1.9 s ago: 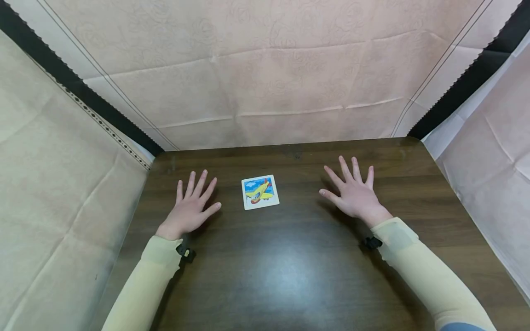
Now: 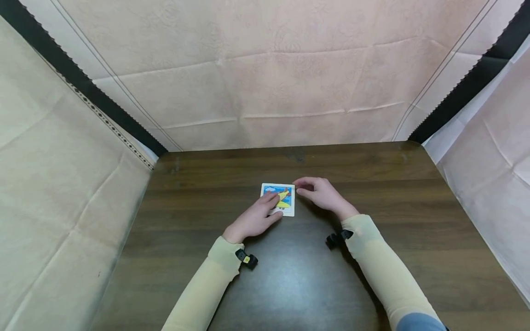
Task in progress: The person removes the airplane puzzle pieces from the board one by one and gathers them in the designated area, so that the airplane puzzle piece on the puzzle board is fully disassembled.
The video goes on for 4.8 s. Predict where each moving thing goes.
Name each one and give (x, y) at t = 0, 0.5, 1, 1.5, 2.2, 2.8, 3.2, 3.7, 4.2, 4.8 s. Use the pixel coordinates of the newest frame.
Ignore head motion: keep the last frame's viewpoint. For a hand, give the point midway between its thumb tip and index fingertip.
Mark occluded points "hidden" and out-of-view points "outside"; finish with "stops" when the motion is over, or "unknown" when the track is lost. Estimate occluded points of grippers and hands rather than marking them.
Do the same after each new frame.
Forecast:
left hand: (280, 205) (282, 209) (282, 214) stops
right hand: (293, 188) (290, 189) (284, 185) (270, 186) stops

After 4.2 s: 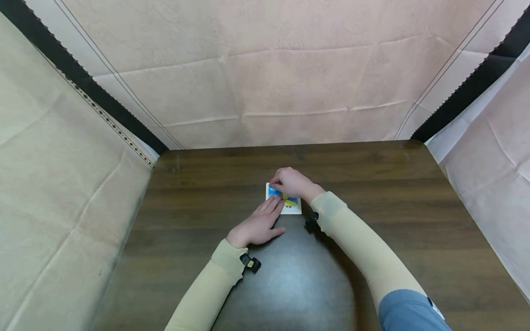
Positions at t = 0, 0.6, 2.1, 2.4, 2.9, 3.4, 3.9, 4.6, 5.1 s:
blue corner puzzle piece with cloud: (273, 190) (273, 190) (274, 190) (273, 189) (274, 189) (275, 188) (283, 183) (306, 178) (312, 172)
right hand: (269, 187) (268, 184) (269, 184) (269, 184) (272, 183) (273, 183) (282, 180) (305, 173) (311, 168)

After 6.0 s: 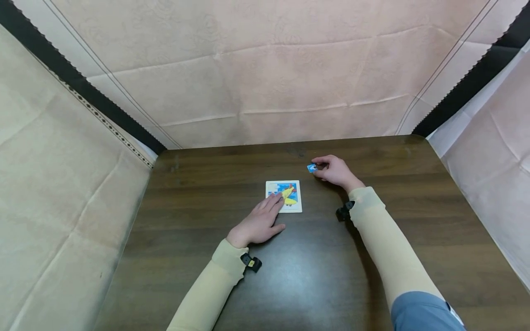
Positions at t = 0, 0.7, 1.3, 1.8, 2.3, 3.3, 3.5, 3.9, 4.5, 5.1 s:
right hand: (311, 168) (311, 169) (311, 170) (311, 170) (311, 170) (302, 165) (289, 175) (281, 183) stops

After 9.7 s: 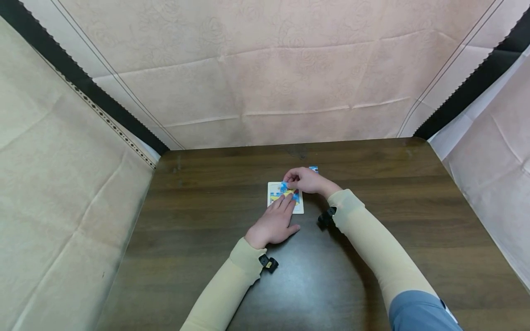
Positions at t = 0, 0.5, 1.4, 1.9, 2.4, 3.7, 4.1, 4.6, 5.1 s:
blue edge puzzle piece: (284, 186) (283, 185) (284, 183) (293, 176) (314, 175) (328, 170) stops
right hand: (284, 184) (283, 184) (285, 181) (294, 174) (314, 170) (328, 166) (328, 170) stops

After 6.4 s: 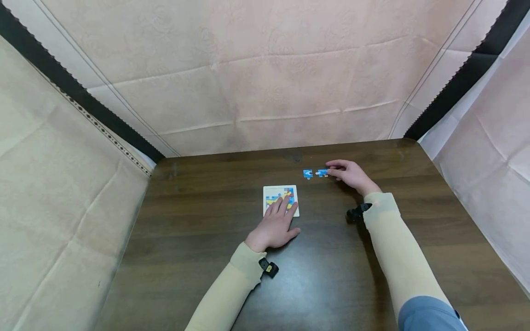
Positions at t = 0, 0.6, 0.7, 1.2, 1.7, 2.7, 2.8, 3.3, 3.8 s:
right hand: (325, 168) (324, 169) (321, 170) (293, 184) (291, 188) stops

